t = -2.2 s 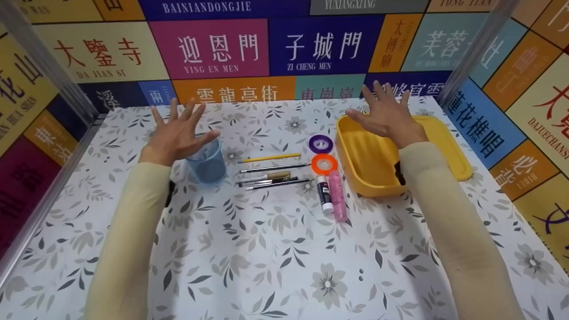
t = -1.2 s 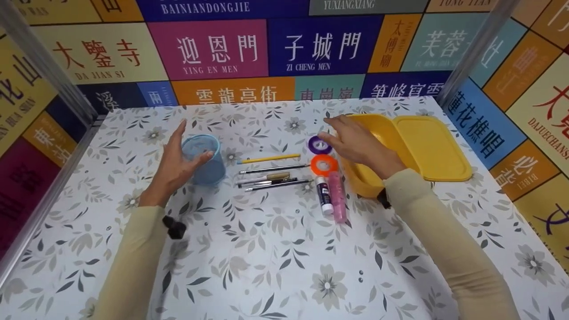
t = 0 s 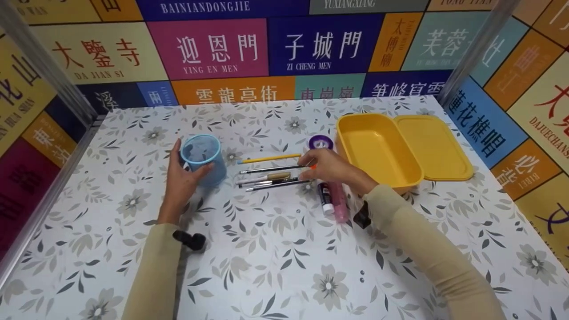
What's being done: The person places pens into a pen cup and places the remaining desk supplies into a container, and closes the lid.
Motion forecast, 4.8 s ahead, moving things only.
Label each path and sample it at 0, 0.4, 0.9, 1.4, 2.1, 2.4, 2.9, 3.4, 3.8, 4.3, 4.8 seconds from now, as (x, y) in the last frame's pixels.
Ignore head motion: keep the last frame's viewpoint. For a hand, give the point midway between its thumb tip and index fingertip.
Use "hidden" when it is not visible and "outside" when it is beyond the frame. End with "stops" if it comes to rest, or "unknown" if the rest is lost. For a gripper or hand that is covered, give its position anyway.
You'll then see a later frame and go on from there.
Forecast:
black and silver striped pencil: (277, 185) (277, 185) (278, 185) (277, 186) (275, 180) (274, 176) (274, 169) (268, 164) (254, 155) (235, 137) (227, 130)
right hand: (304, 167) (304, 171) (307, 174) (310, 177) (309, 165) (306, 157) (299, 141) (293, 133) (281, 121) (264, 99) (254, 92)

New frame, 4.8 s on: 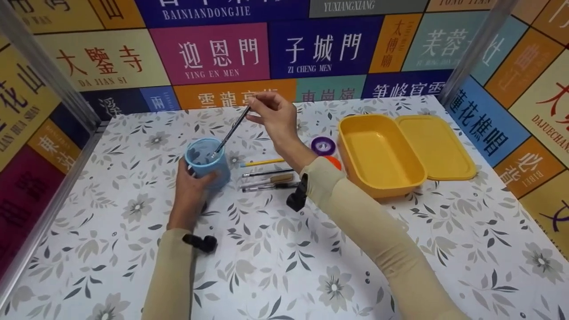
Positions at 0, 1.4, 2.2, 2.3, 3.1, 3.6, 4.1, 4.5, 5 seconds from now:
black and silver striped pencil: (230, 133) (219, 154) (221, 149) stops
black glue stick with white cap: (330, 198) (330, 198) (330, 198) (330, 198) (330, 198) (330, 198) (317, 201) (314, 200) (310, 196)
pink glue tube: (344, 203) (344, 203) (344, 203) (344, 203) (344, 203) hidden hidden hidden (349, 181)
right hand: (256, 96) (236, 133) (275, 150) (280, 151) (301, 165) (301, 171) (301, 176) stops

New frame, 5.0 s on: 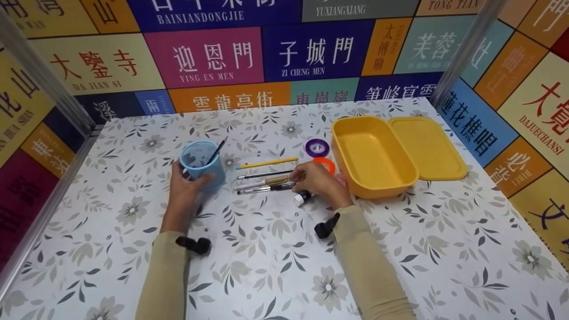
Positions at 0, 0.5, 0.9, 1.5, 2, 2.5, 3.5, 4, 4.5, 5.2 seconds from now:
clear pen with black cap: (267, 188) (267, 189) (267, 186) (273, 173) (280, 162) (276, 151) (232, 133) (223, 143) (220, 148) (214, 148)
pink glue tube: (341, 181) (335, 195) stops
right hand: (296, 180) (297, 182) (297, 175) (297, 151) (305, 135) (300, 122) (254, 107) (243, 121) (238, 131) (242, 144)

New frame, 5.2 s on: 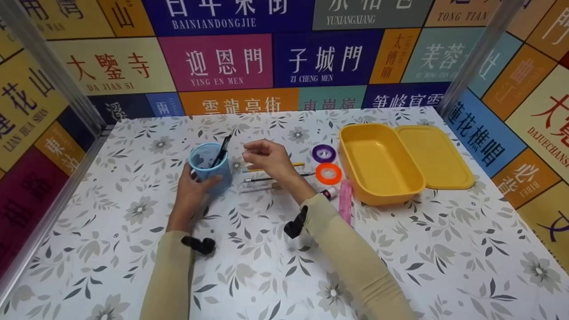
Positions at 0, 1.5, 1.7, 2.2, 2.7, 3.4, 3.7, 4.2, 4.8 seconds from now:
white pen with gold cap: (265, 188) (265, 188) (265, 188) (265, 188) (271, 187) (271, 180) (270, 177) (264, 174) (249, 168)
black and silver striped pencil: (265, 179) (265, 179) (276, 179) stops
right hand: (251, 148) (295, 168) (296, 170) (296, 174) (295, 177) (294, 162) (286, 153) (274, 145) (266, 138)

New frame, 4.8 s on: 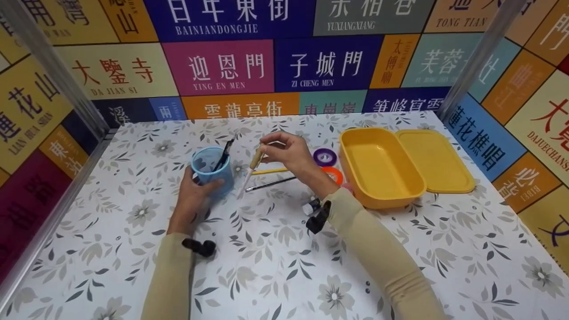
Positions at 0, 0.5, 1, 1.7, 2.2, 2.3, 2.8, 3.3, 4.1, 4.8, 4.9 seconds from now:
white pen with gold cap: (251, 171) (238, 155) (232, 152) (226, 159) stops
right hand: (267, 141) (262, 125) (254, 126) (240, 141) (255, 144) (259, 142) (278, 143) (294, 148) (304, 157) (305, 162) (305, 163)

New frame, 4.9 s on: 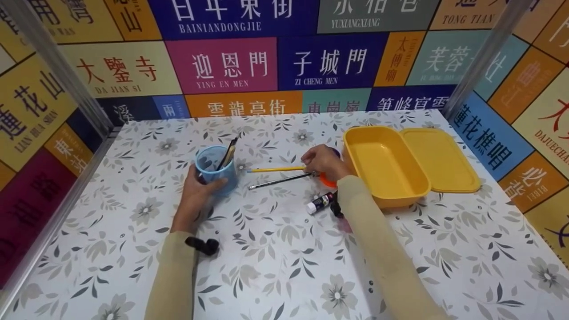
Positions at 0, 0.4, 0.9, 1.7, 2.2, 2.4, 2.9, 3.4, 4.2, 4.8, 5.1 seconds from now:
yellow pencil: (276, 169) (277, 169) (281, 162) (280, 159) (285, 163) (282, 165) (278, 169) (260, 169) (239, 155) stops
right hand: (308, 162) (308, 163) (307, 158) (300, 139) (297, 134) (294, 132) (289, 126) (276, 127) (267, 119) (266, 119) (259, 126)

